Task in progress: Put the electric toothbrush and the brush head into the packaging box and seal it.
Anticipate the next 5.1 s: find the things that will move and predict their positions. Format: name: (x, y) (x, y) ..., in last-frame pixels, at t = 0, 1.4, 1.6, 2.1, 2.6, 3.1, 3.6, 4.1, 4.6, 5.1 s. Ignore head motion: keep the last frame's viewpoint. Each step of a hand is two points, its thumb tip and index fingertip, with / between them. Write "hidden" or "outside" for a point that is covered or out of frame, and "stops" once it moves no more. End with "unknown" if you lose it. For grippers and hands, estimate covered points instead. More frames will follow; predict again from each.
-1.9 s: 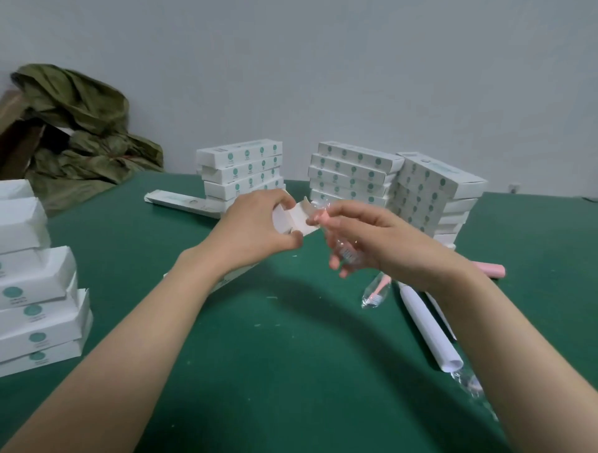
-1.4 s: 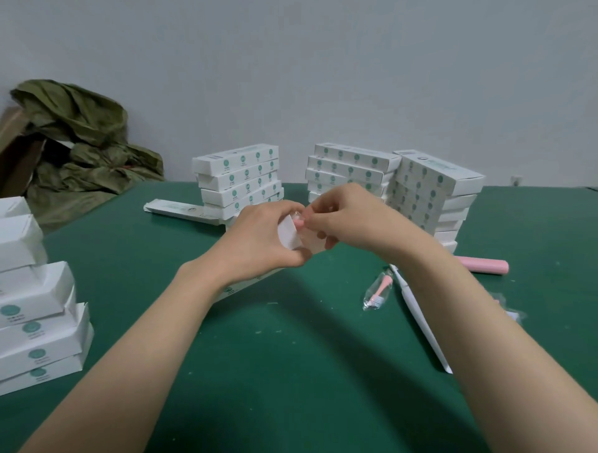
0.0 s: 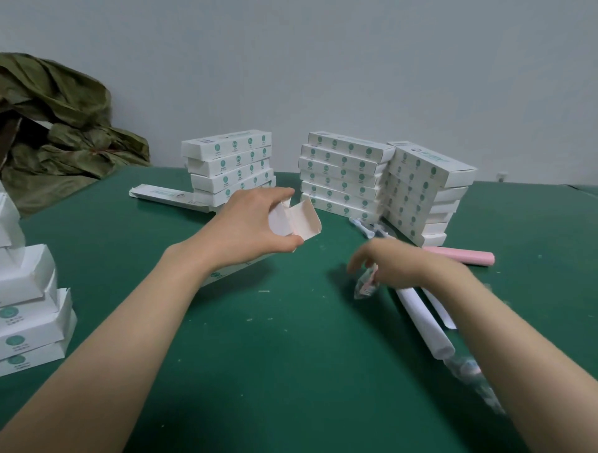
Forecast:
white toothbrush box: (245, 248) (228, 223) (228, 220) (237, 219) (257, 213) (263, 217) (265, 217) (286, 243) (298, 220) (296, 216)
wrapped pink brush head: (368, 279) (284, 189) (282, 186) (279, 183) hidden hidden hidden hidden hidden hidden
left hand: (300, 239)/(295, 189) (298, 225)/(287, 183) (296, 218)/(286, 178) (303, 200)/(279, 144) (303, 176)/(285, 154) (302, 236)/(276, 208) (304, 226)/(282, 211) (254, 283)/(243, 250) (277, 235)/(266, 208) (209, 210)/(214, 206)
right hand: (377, 271)/(346, 270) (281, 193)/(288, 205) (286, 191)/(288, 179) (309, 170)/(316, 140) (308, 145)/(290, 167) (318, 178)/(302, 146) (306, 183)/(304, 159) (341, 219)/(321, 216) (337, 245)/(328, 241) (317, 256)/(307, 252)

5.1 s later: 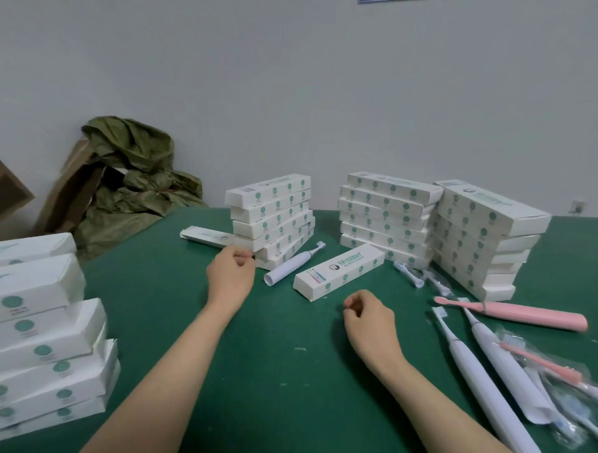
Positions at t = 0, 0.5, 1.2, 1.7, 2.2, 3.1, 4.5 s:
white toothbrush box: (220, 239) (210, 237) (183, 297) (260, 277) (288, 241) (326, 247) (323, 248)
left hand: (245, 258)/(250, 254) (217, 251)/(215, 227) (211, 305)/(219, 284) (273, 294)/(281, 245) (235, 246)/(193, 171) (336, 302)/(312, 223) (363, 275)/(343, 220)
right hand: (355, 310)/(344, 306) (339, 314)/(327, 310) (343, 318)/(331, 314) (304, 281)/(302, 281) (358, 266)/(353, 265) (330, 243)/(309, 245) (361, 200)/(334, 183)

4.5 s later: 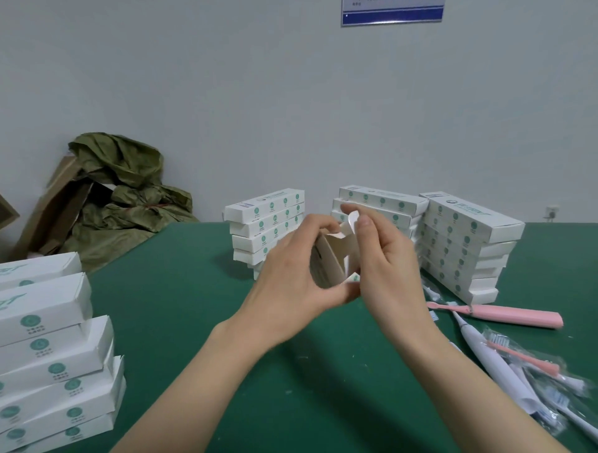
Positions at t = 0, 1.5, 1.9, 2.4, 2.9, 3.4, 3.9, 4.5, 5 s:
white toothbrush box: (329, 259) (282, 232) (274, 267) (304, 268) (302, 288) (226, 278) (215, 288) (207, 302) (234, 297)
white electric toothbrush: (287, 277) (287, 277) (287, 277) (287, 277) (287, 277) (287, 277) (289, 274) (372, 216) (313, 247)
left hand: (367, 282)/(347, 233) (240, 175)/(219, 171) (313, 267)/(297, 212) (342, 259)/(336, 258) (351, 270)/(334, 246) (263, 226)/(253, 203) (252, 238)/(241, 216) (270, 276)/(262, 244) (292, 274)/(283, 240)
right hand: (362, 214)/(337, 199) (329, 268)/(317, 276) (328, 254)/(325, 265) (348, 233)/(348, 268) (348, 231)/(357, 269) (326, 256)/(319, 259) (275, 283)/(269, 280) (421, 205)/(411, 202) (354, 219)/(353, 202)

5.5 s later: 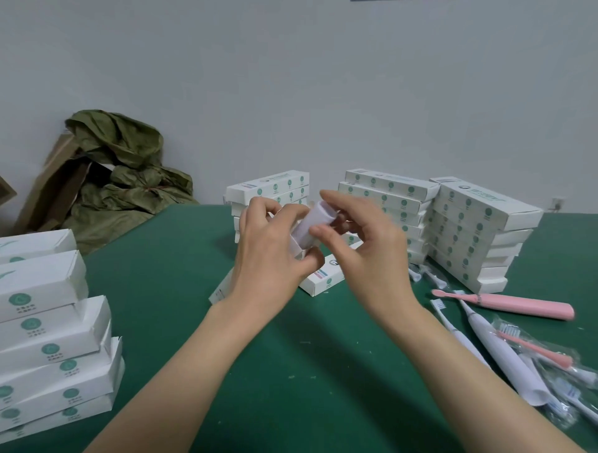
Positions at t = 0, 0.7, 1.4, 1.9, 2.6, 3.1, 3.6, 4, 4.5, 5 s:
white toothbrush box: (257, 269) (270, 265) (254, 273) (270, 272) (270, 274) (265, 275) (259, 275) (259, 277) (271, 271) (279, 290)
white electric toothbrush: (306, 233) (283, 224) hidden hidden hidden hidden hidden hidden hidden hidden
wrapped white brush head: (434, 277) (431, 276) (349, 212) (322, 232) hidden hidden hidden hidden hidden hidden
wrapped white brush head: (414, 274) (414, 274) (414, 274) (414, 274) (393, 267) (366, 257) (314, 246) (324, 250) (311, 232) hidden
left hand: (315, 244)/(308, 210) (305, 222)/(289, 199) (317, 259)/(310, 231) (334, 273)/(318, 228) (324, 271)/(310, 234) (324, 276)/(313, 239) (325, 268)/(310, 235) (323, 277)/(314, 239) (332, 269)/(327, 224) (356, 311)/(344, 223)
right hand: (315, 225)/(317, 196) (441, 285)/(440, 284) (334, 226)/(339, 209) (326, 231)/(316, 202) (418, 260)/(398, 250) (361, 258)/(370, 269) (319, 253)/(320, 253) (326, 249)/(324, 250) (314, 234)/(309, 226) (340, 243)/(336, 273)

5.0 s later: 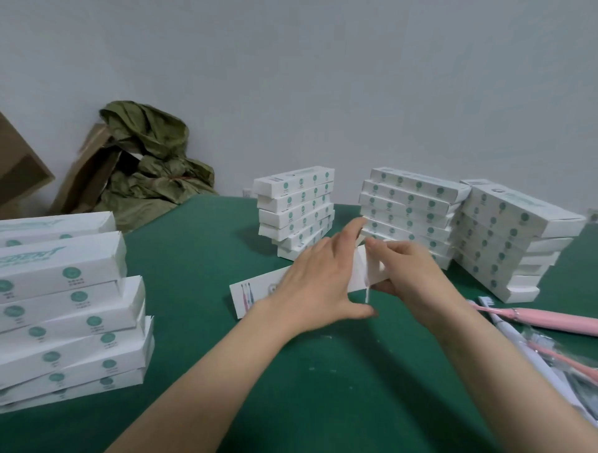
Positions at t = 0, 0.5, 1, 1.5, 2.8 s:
white toothbrush box: (304, 282) (318, 263) (322, 267) (319, 261) (367, 250)
left hand: (380, 308)/(372, 220) (366, 238)/(357, 225) (354, 279)/(342, 235) (349, 275)/(352, 238) (373, 264)/(352, 246)
right hand: (367, 240)/(360, 269) (378, 195)/(345, 217) (375, 221)/(362, 196) (364, 232)/(353, 212) (402, 296)/(411, 300)

